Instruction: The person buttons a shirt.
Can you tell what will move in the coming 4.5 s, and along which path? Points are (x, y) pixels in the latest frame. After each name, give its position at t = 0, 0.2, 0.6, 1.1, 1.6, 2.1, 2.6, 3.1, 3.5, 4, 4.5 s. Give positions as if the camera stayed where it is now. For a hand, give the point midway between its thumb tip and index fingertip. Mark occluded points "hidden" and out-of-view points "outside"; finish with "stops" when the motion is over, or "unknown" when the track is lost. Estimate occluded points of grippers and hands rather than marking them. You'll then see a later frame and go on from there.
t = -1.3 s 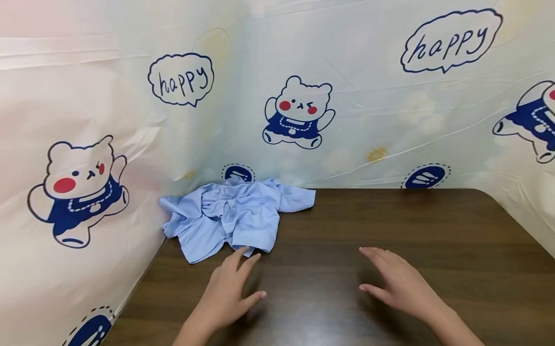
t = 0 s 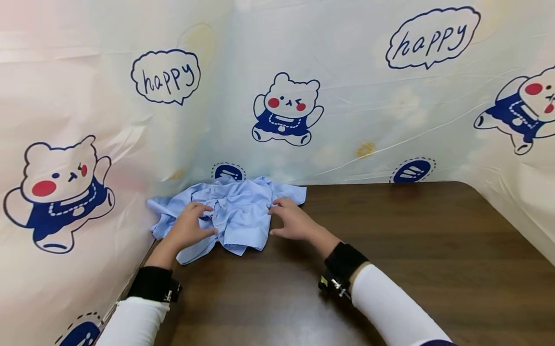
light blue short-sleeved shirt: (229, 213) (228, 213) (227, 213) (229, 214) (233, 215) (239, 220) (247, 226) (262, 231) (274, 236) (285, 238) (303, 238)
left hand: (206, 221) (199, 208) (200, 209) (209, 221) (211, 227) (219, 234) (227, 239) (239, 246) (250, 251) (264, 254) (281, 254)
right hand: (262, 224) (250, 214) (236, 214) (234, 225) (239, 229) unknown

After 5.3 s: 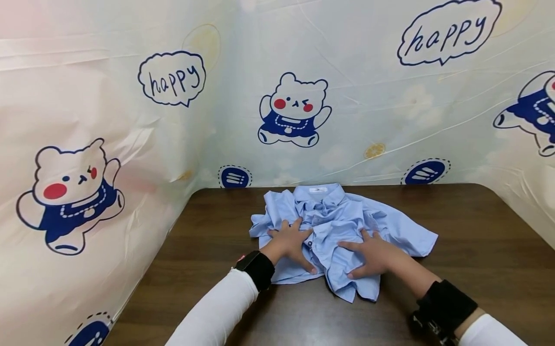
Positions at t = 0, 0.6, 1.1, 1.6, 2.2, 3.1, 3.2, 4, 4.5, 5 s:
left hand: (307, 250) (312, 243) (309, 237) (263, 235) (250, 223) (231, 229) (231, 228) (236, 223) (238, 225) (238, 228)
right hand: (336, 261) (340, 254) (344, 252) (389, 225) (408, 224) (410, 215) unknown

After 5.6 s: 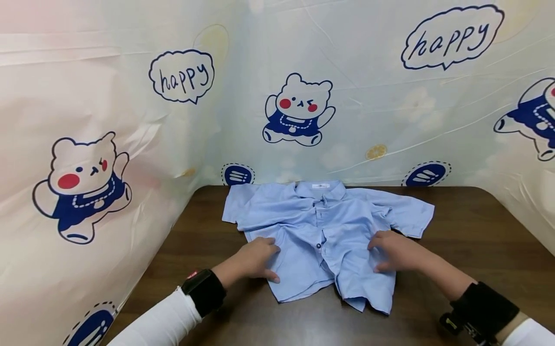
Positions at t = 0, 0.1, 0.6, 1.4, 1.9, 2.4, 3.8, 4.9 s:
light blue short-sleeved shirt: (323, 237) (323, 238) (326, 253) (327, 259) (325, 261) (325, 261) (323, 252) (325, 236)
left hand: (269, 265) (267, 268) (246, 285) (261, 249) (266, 266) (266, 244) (256, 220) (251, 266)
right hand: (365, 261) (368, 267) (390, 284) (375, 254) (363, 256) (360, 245) (367, 223) (391, 269)

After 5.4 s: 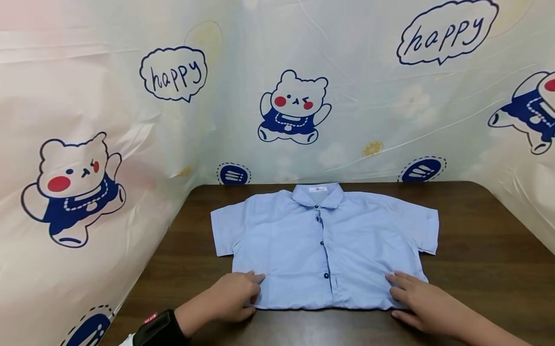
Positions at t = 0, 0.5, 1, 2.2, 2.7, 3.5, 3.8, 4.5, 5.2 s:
left hand: (244, 307) (252, 285) (261, 236) unknown
right hand: (386, 311) (381, 285) (360, 235) (358, 239) (351, 224) (312, 210) (316, 209) (314, 197) (312, 203)

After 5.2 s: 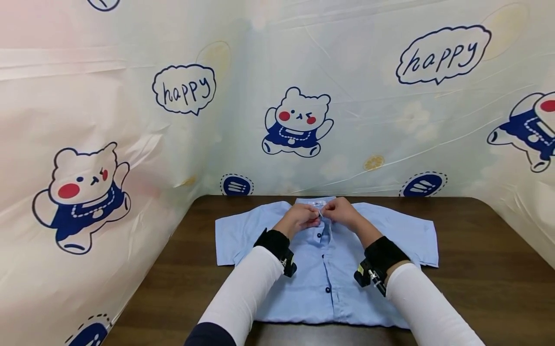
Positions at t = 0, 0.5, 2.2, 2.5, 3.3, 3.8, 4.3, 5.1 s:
left hand: (312, 213) (311, 211) (272, 222) (267, 243) (265, 238) (298, 227) (304, 224) (306, 228)

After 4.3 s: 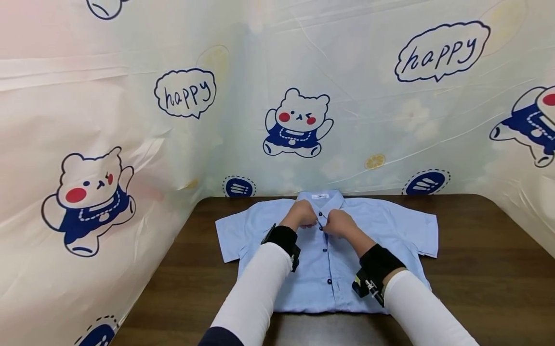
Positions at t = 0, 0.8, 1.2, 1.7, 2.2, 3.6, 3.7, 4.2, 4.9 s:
left hand: (306, 224) (308, 228) (312, 228) (314, 226) (313, 223) (296, 227) (287, 229) (270, 255) (270, 247)
right hand: (321, 232) (321, 227) (319, 227) (318, 227) (316, 230) (329, 229) (339, 231) (354, 249) (351, 240)

